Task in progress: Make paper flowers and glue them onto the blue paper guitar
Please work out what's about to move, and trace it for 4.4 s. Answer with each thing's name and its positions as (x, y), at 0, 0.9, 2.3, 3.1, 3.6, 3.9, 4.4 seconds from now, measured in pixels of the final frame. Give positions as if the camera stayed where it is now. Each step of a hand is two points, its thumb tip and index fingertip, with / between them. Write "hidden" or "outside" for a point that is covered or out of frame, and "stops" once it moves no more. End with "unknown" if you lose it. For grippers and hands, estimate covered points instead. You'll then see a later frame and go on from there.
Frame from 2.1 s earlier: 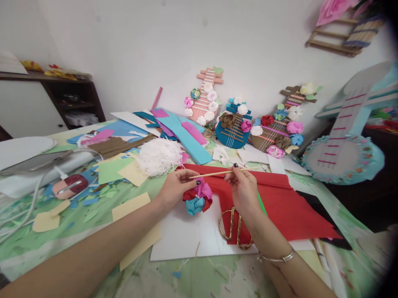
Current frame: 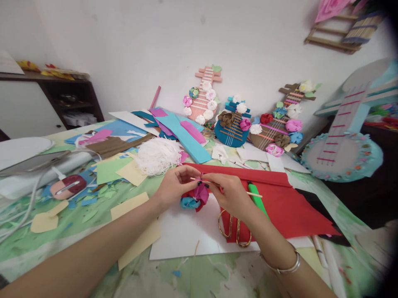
right hand: (210, 183)/(197, 179) (212, 183)/(199, 179) (212, 187)/(213, 191) (209, 183)/(210, 188) (214, 180)/(218, 190) (209, 180)/(212, 188) (212, 184)/(210, 189)

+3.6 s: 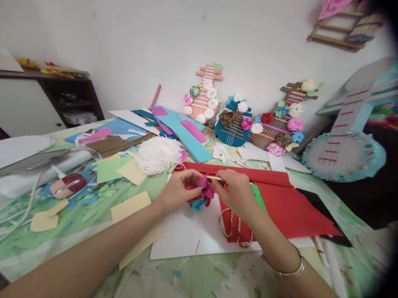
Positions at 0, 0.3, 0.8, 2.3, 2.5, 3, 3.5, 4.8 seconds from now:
thin wooden stick: (229, 180) (231, 182) (231, 184) (232, 186) (231, 186) (232, 185) (231, 186) (234, 191)
right hand: (215, 179)/(220, 190) (210, 180)/(213, 188) (213, 183)/(211, 189) (210, 183)/(210, 190) (211, 182)/(213, 193) (209, 182)/(207, 188) (210, 185)/(209, 188) (214, 189)/(211, 192)

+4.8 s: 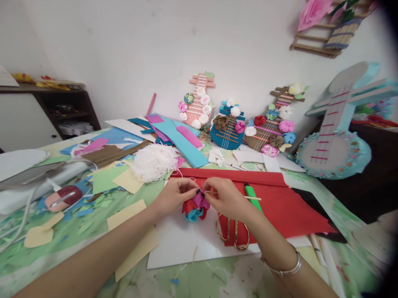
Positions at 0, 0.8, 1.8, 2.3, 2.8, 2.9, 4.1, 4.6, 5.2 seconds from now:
multicolored crepe paper flower: (196, 205) (197, 203) (197, 204) (195, 200) (194, 201) (194, 201) (194, 199) stops

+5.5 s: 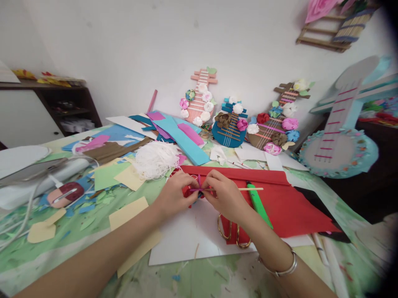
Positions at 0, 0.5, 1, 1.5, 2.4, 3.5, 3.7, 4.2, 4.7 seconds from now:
left hand: (195, 191)/(197, 192) (196, 190)/(196, 190) (201, 183)/(196, 188) (201, 181)/(195, 186) (201, 187)/(196, 174) (201, 190)/(193, 177) (201, 191)/(193, 178) (199, 193)/(193, 180) (200, 181)/(200, 179)

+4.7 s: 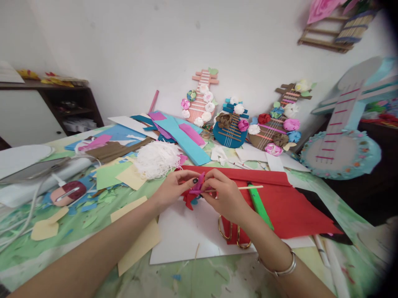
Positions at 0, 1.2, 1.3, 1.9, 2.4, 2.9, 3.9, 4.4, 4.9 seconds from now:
multicolored crepe paper flower: (193, 191) (193, 192) (193, 192) (192, 189) (195, 198) (195, 207) (199, 193) (201, 195) (200, 198)
thin wooden stick: (226, 190) (225, 190) (225, 190) (234, 185) (227, 185) (221, 187) stops
left hand: (201, 181)/(201, 179) (202, 181)/(197, 184) (202, 182)/(197, 185) (198, 178)/(197, 179) (203, 186)/(200, 190) (205, 194)/(202, 197) (202, 183)/(199, 182) stops
right hand: (205, 191)/(204, 193) (204, 191)/(203, 193) (205, 191)/(204, 193) (218, 184)/(211, 180) (208, 189)/(206, 182) (202, 194)/(205, 191) (202, 190)/(207, 189) (205, 189)/(214, 189) (206, 189)/(210, 190)

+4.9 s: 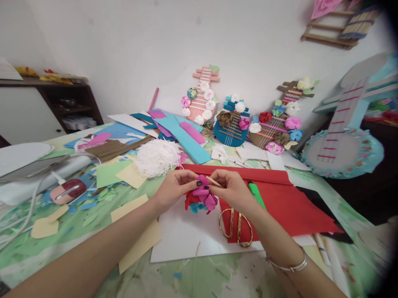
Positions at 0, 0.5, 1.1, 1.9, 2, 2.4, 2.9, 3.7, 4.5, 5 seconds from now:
thin wooden stick: (223, 187) (231, 184) (234, 184) (232, 185) (232, 185) (232, 185) (230, 183) stops
right hand: (207, 188)/(211, 189) (212, 183)/(200, 180) (209, 183)/(199, 179) (209, 184)/(208, 189) (211, 185)/(207, 189) (214, 185)/(209, 190) (211, 185)/(208, 190) (211, 183)/(210, 189) (211, 182)/(209, 187) (209, 181)/(208, 186)

